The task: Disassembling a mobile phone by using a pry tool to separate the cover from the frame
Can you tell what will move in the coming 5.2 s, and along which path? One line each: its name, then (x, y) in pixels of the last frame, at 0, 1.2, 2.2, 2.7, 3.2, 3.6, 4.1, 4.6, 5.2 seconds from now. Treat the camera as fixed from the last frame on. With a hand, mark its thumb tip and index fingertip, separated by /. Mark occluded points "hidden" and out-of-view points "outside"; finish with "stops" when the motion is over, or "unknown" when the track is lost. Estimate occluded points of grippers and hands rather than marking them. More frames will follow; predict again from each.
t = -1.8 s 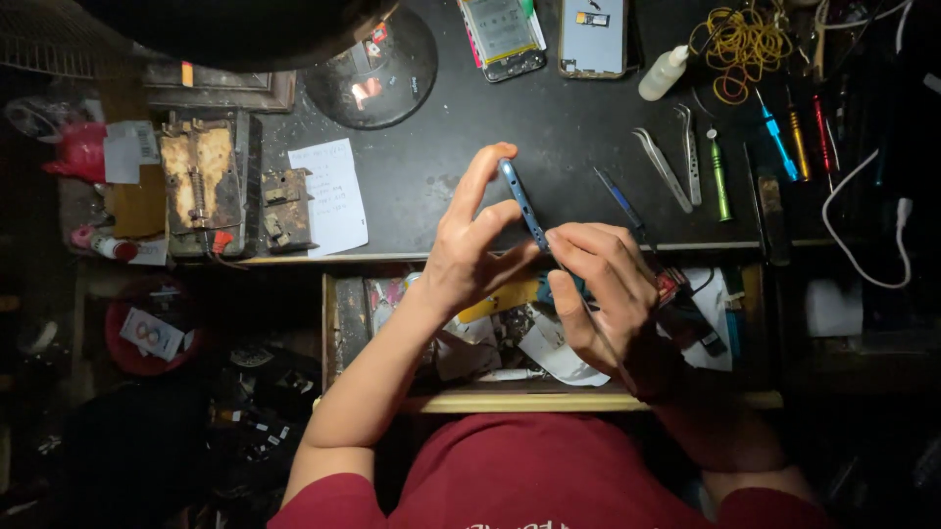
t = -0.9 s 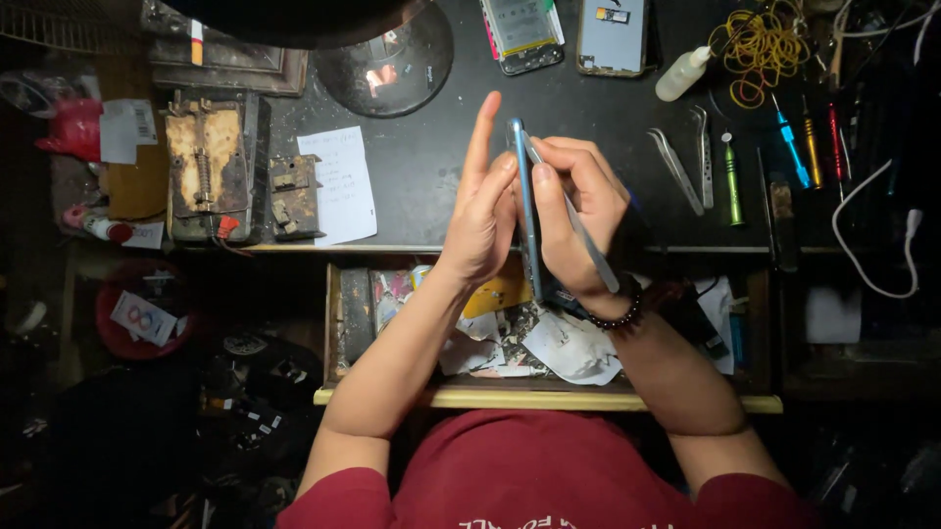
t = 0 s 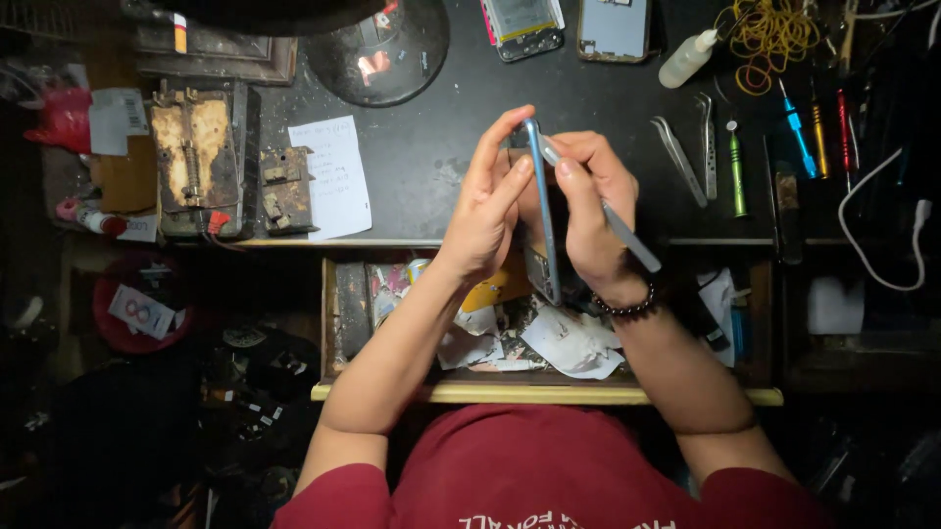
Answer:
blue-framed smartphone: (540, 212) (533, 226) (517, 226) (517, 219) (523, 217) (530, 224) (530, 212) (526, 238) (519, 235)
flat metal pry tool: (600, 206) (589, 240) (574, 260) (601, 278) (626, 252) (609, 207) (588, 195) (671, 196) (608, 211)
left hand: (525, 161)/(521, 109) (528, 167)/(509, 186) (515, 148)/(516, 169) (543, 162)/(483, 155) (522, 173)/(514, 150) (525, 183)/(533, 169) (529, 191)/(536, 140) (467, 154)/(555, 144) (474, 151)/(553, 147)
right hand: (562, 161)/(547, 162) (550, 186)/(535, 189) (544, 220)/(524, 216) (569, 224)/(565, 191) (563, 210)/(564, 179) (561, 169)/(570, 144) (567, 155)/(570, 167) (598, 154)/(596, 167) (567, 173)/(560, 173)

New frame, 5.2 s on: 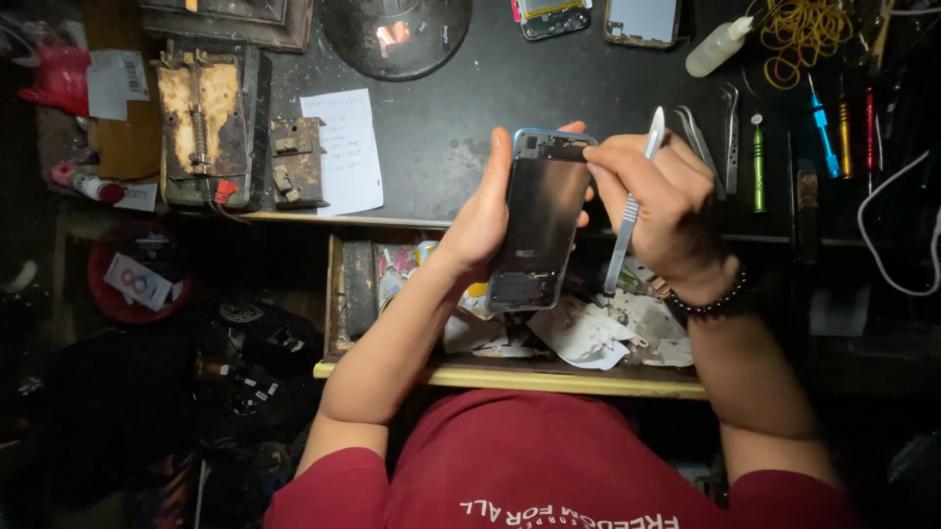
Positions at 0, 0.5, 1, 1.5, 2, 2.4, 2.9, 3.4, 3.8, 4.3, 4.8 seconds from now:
blue-framed smartphone: (540, 219) (540, 228) (538, 228) (541, 232) (510, 178) (621, 183) (585, 127) (541, 129) (546, 142) (569, 173) (567, 183)
flat metal pry tool: (635, 198) (654, 192) (628, 202) (684, 198) (627, 261) (800, 160) (750, 81) (681, 214) (658, 266) (655, 272) (670, 282)
left hand: (500, 129)/(580, 129) (495, 125)/(595, 148) (508, 129)/(591, 149) (502, 126)/(601, 150) (425, 124)/(480, 74) (518, 183)/(507, 100) (559, 192)/(545, 131) (550, 139)/(569, 144) (568, 139)/(562, 161) (554, 134)/(593, 172) (540, 127)/(584, 170)
right hand: (596, 156)/(588, 156) (630, 147)/(623, 154) (597, 169)/(602, 177) (639, 135)/(636, 160) (569, 215)/(561, 244) (696, 133)/(706, 187) (709, 20)/(615, 85) (668, 179)/(638, 128) (627, 234)/(605, 189) (619, 258)/(608, 211) (603, 253)/(592, 225)

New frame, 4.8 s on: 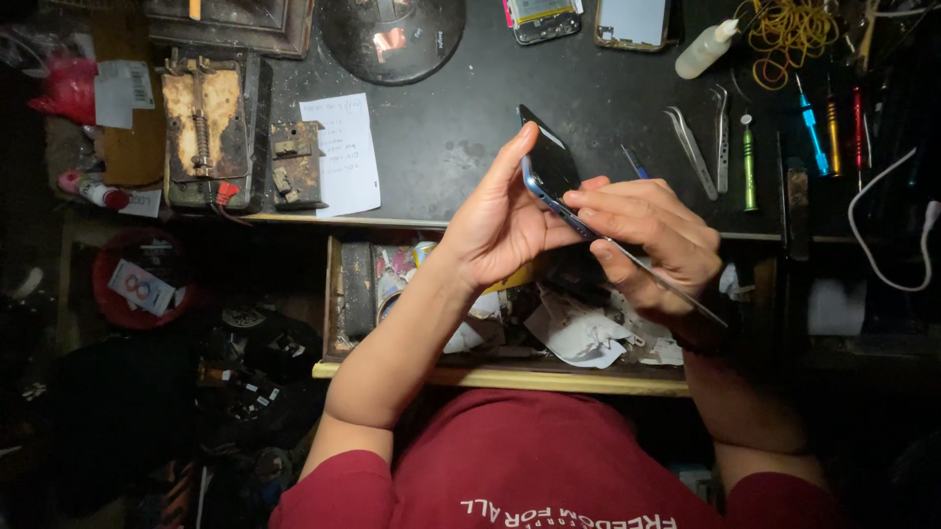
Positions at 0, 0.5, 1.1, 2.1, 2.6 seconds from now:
blue-framed smartphone: (556, 179) (555, 180) (551, 177) (545, 175) (500, 121)
flat metal pry tool: (654, 272) (650, 267) (642, 258) (607, 291) (623, 273)
left hand: (530, 126)/(575, 167) (527, 126)/(570, 173) (523, 139)/(559, 175) (530, 155)/(567, 184) (537, 158)/(558, 172)
right hand: (590, 245)/(579, 218) (588, 239)/(576, 214) (585, 233)/(566, 205) (570, 243)/(557, 224) (579, 240)/(565, 212)

